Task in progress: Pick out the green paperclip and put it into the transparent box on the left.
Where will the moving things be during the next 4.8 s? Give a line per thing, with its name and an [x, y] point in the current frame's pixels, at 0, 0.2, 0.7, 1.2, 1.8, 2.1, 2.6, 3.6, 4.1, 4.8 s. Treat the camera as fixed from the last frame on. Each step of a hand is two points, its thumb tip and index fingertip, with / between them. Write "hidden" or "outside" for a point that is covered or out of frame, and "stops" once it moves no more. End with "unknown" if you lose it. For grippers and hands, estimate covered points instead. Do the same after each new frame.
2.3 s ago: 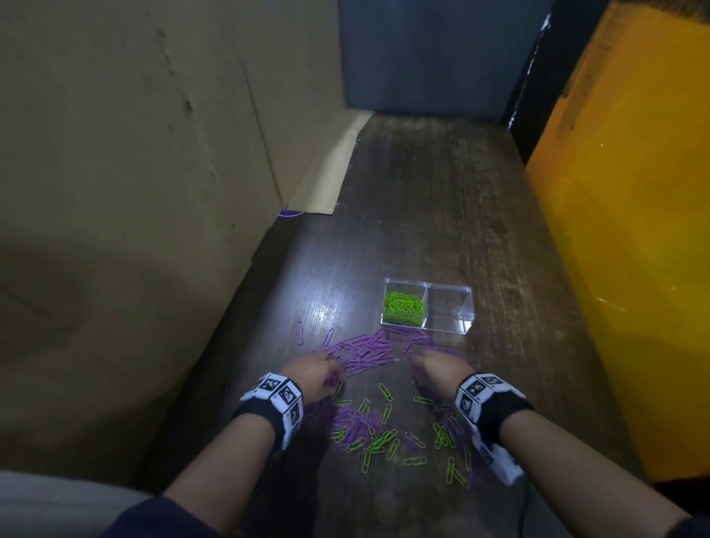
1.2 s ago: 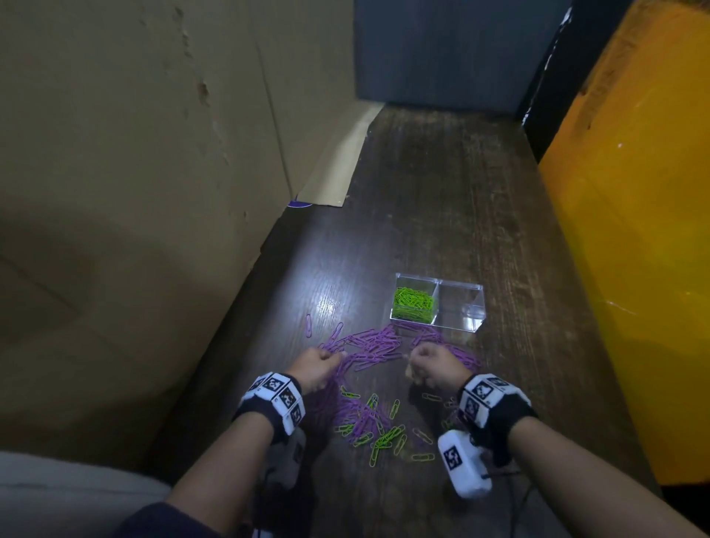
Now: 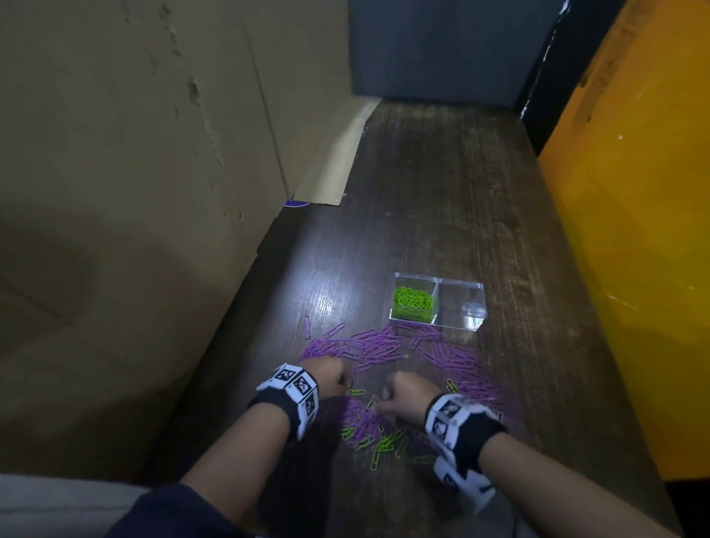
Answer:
bunch of green paperclips: hidden hidden hidden [367, 394] [438, 363] [435, 372] hidden hidden hidden hidden
bunch of purple paperclips: [362, 419] [362, 419] [362, 419] [362, 419] [362, 419] [347, 400] [368, 367] [368, 348] [368, 348] hidden
left hand: [346, 389]/[345, 387] [348, 373]/[346, 375] [338, 345]/[333, 359] [341, 368]/[344, 377] [367, 392]/[351, 391] [358, 385]/[358, 372] [361, 360]/[359, 360] [367, 364]/[362, 359] [352, 353]/[346, 355] [355, 426]/[348, 429]
right hand: [375, 405]/[389, 410] [384, 402]/[387, 415] [378, 400]/[372, 385] [372, 392]/[375, 381] [439, 366]/[437, 369] [420, 351]/[422, 362] [426, 394]/[430, 395] [486, 389]/[502, 401] [498, 409]/[517, 412] [458, 464]/[468, 467]

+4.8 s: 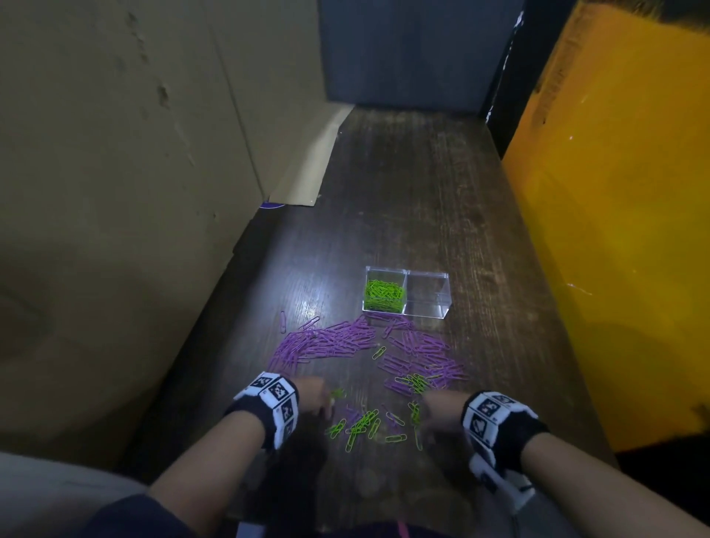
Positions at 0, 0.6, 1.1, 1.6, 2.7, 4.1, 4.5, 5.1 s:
left hand: [329, 412]/[324, 416] [344, 392]/[336, 359] [347, 360]/[340, 351] [330, 348]/[320, 353] [321, 382]/[313, 387] [340, 401]/[329, 390] [333, 375]/[330, 384] [302, 373]/[301, 385]
right hand: [427, 441]/[436, 443] [360, 415]/[361, 391] [384, 354]/[390, 357] [415, 338]/[412, 346] [373, 387]/[372, 362] [385, 390]/[372, 382] [375, 373]/[373, 371] [361, 366]/[370, 371]

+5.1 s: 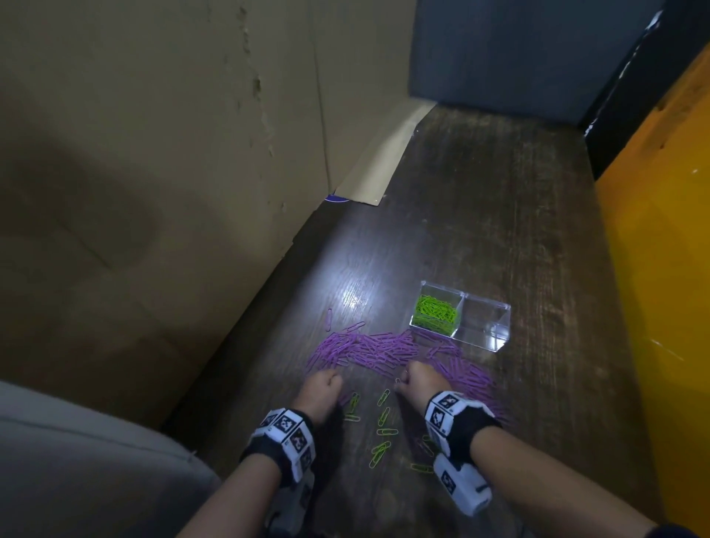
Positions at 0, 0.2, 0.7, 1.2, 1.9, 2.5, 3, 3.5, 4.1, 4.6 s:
bunch of green paperclips: hidden hidden hidden hidden [424, 405] [452, 400] [476, 396] hidden hidden hidden
left hand: [339, 377]/[337, 390] [350, 378]/[338, 401] [358, 420]/[352, 393] [356, 400]/[349, 389] [350, 380]/[358, 392] [369, 421]/[360, 404] [379, 372]/[382, 370] [422, 370]/[413, 362] [424, 366]/[418, 359] [425, 364]/[429, 369]
right hand: [399, 383]/[407, 391] [391, 385]/[395, 393] [383, 399]/[379, 386] [388, 429]/[384, 404] [410, 392]/[404, 402] [382, 455]/[381, 438] [462, 378]/[453, 375] [434, 370]/[430, 354] [464, 403]/[471, 380] [476, 424]/[485, 424]

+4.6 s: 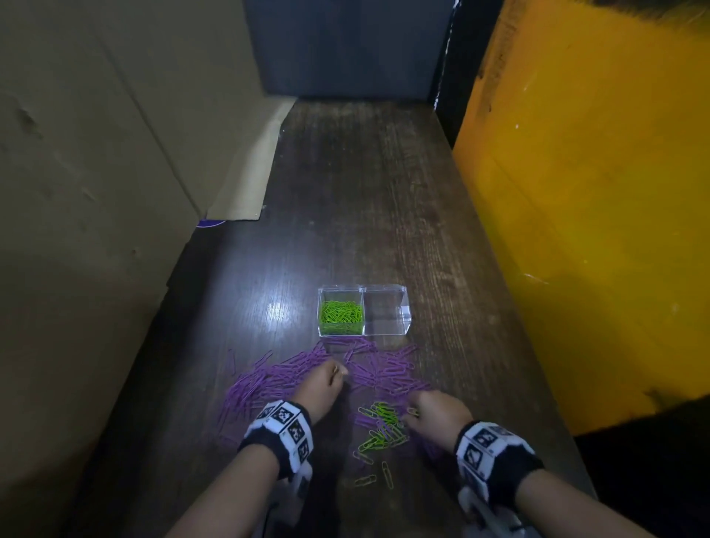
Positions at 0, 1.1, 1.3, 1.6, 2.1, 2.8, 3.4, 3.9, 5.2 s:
bunch of green paperclips: hidden hidden hidden hidden [410, 390] [366, 320] hidden hidden hidden
left hand: [342, 373]/[348, 376] [380, 416]/[387, 391] [377, 413]/[373, 397] [363, 403]/[355, 389] [332, 382]/[333, 395] [306, 347]/[321, 355] [341, 286]/[338, 297] [350, 324]/[351, 327] [378, 417]/[375, 400]
right hand: [403, 414]/[412, 409] [413, 420]/[425, 402] [411, 419]/[421, 410] [426, 403]/[433, 411] [386, 372]/[398, 384] [361, 325]/[356, 328] [380, 297]/[369, 296] [397, 365]/[406, 368] [408, 416]/[410, 408]

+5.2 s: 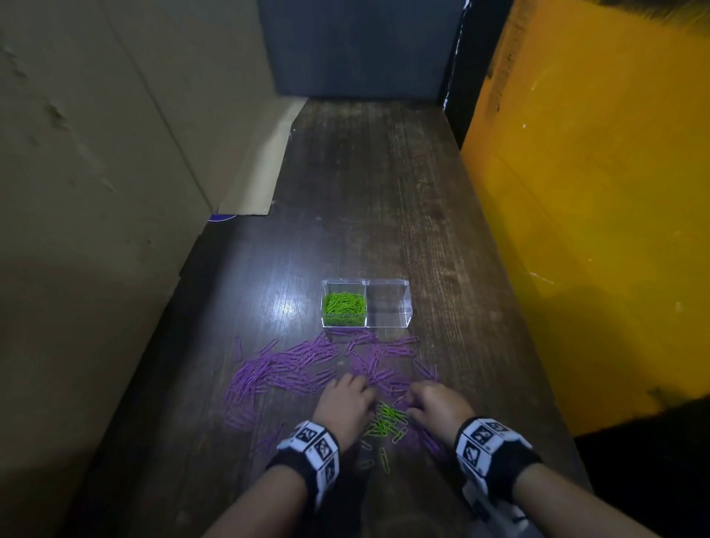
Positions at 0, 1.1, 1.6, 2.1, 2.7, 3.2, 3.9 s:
bunch of green paperclips: [386, 422] [386, 422] [386, 422] [382, 415] [342, 389] [337, 386] hidden
left hand: [376, 405]/[375, 389] [360, 386]/[375, 386] [366, 405]/[359, 394] [382, 410]/[381, 399] [345, 386]/[349, 402] [343, 378]/[346, 394] [334, 413]/[335, 417]
right hand: [407, 405]/[409, 397] [434, 379]/[438, 377] [387, 423]/[405, 426] [420, 396]/[420, 401] [430, 384]/[436, 396] [437, 413]/[445, 420] [411, 391]/[412, 385]

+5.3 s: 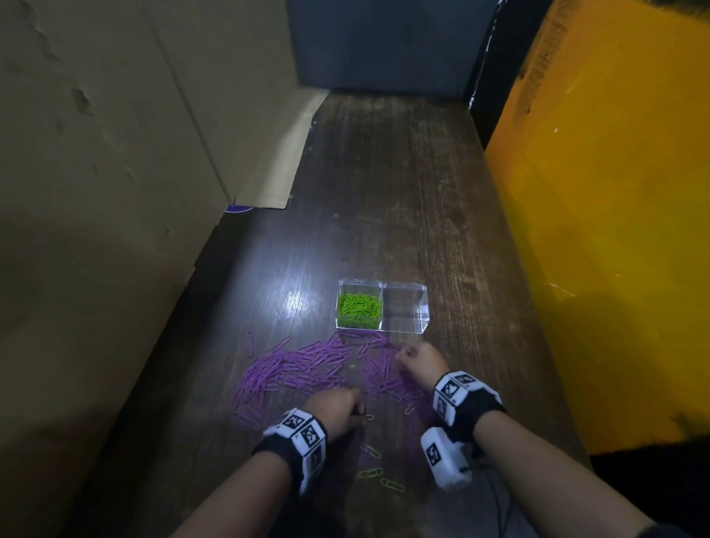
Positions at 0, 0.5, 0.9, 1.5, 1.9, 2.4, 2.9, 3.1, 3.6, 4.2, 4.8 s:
green paperclip: hidden hidden hidden [396, 367] [393, 377] [383, 385] [411, 383] [410, 383] [445, 384] hidden hidden
left hand: [365, 418]/[358, 408] [368, 369]/[358, 390] [377, 386]/[405, 372] [375, 386]/[391, 370] [362, 392]/[390, 378] [347, 403]/[374, 396] [370, 439]/[356, 420] [367, 481]/[365, 442] [368, 462]/[357, 437] [359, 443]/[356, 433] [375, 476]/[377, 425]
right hand: [402, 357]/[405, 367] [430, 399]/[423, 390] [451, 427]/[441, 411] [405, 365]/[400, 354] [397, 373]/[395, 372] [387, 384]/[385, 374] [423, 369]/[423, 360] [409, 384]/[415, 370] [438, 370]/[438, 379] [411, 413]/[413, 409] [397, 495]/[394, 471]

